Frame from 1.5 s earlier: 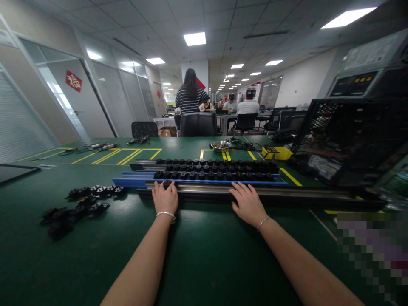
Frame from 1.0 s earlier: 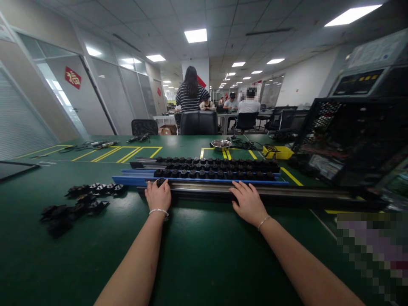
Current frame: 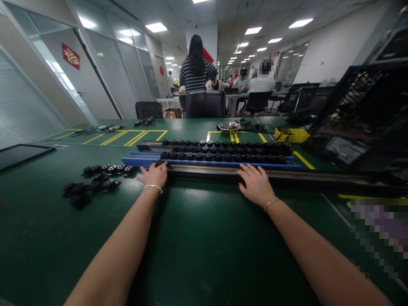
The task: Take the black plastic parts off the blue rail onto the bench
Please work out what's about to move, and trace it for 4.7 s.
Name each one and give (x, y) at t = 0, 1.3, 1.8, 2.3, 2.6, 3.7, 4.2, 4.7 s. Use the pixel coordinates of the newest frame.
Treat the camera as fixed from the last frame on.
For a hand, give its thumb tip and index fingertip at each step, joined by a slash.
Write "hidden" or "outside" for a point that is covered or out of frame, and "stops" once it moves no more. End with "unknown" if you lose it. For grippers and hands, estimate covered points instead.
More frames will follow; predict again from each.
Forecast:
black plastic part: (159, 163) hidden hidden hidden hidden (120, 182) stops
black plastic part: hidden hidden hidden hidden hidden (390, 177) (379, 176) (367, 176)
right hand: (241, 182)/(237, 173) (242, 182)/(238, 173) (242, 182)/(238, 173) (278, 169)/(277, 162) (325, 169)/(342, 161) (370, 174)/(392, 174) unknown

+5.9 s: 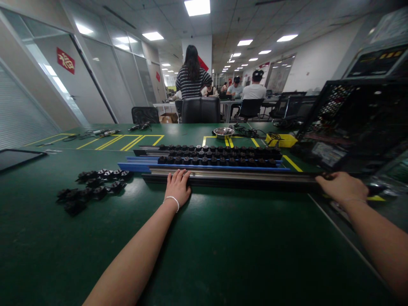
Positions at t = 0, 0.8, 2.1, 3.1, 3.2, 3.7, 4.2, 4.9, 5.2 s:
black plastic part: (328, 177) (323, 178) (303, 177) (289, 176) (288, 176) (287, 177) (284, 177) stops
right hand: (315, 176)/(329, 178) (311, 177)/(323, 178) (293, 176)/(304, 178) (280, 175)/(289, 178) (280, 175)/(289, 178) (279, 175)/(288, 178) (276, 175)/(284, 178) (274, 175)/(281, 178) (273, 176)/(280, 178)

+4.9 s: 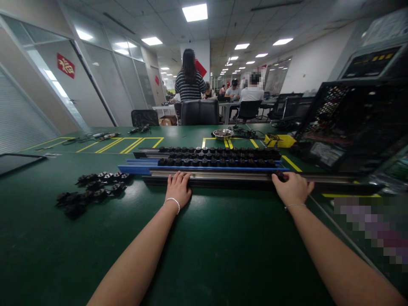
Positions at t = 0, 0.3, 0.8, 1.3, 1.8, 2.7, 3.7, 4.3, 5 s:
black plastic part: (282, 177) (281, 177) (278, 177) (274, 178) (268, 178) (258, 176) (251, 177) (248, 176) (244, 175)
right hand: (273, 175)/(281, 178) (273, 176)/(279, 178) (270, 176)/(275, 177) (266, 177)/(271, 177) (263, 178)/(267, 177) (259, 181)/(261, 177) (254, 183)/(256, 178) (252, 184)/(253, 178) (248, 186)/(248, 177)

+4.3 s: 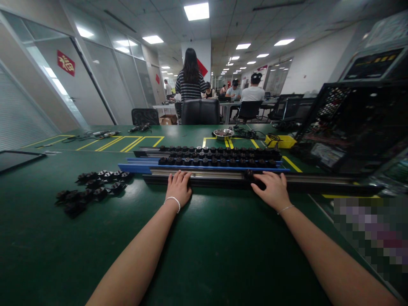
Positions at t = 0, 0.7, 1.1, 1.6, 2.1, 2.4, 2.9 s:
black plastic part: (249, 176) (245, 175) (243, 175) (239, 175) (236, 174) (234, 175) (228, 174)
right hand: (253, 184)/(254, 178) (249, 186)/(249, 177) (247, 187)/(247, 177) (246, 188)/(244, 176) (244, 189)/(241, 176) (243, 188)/(239, 176) (239, 186)/(232, 176)

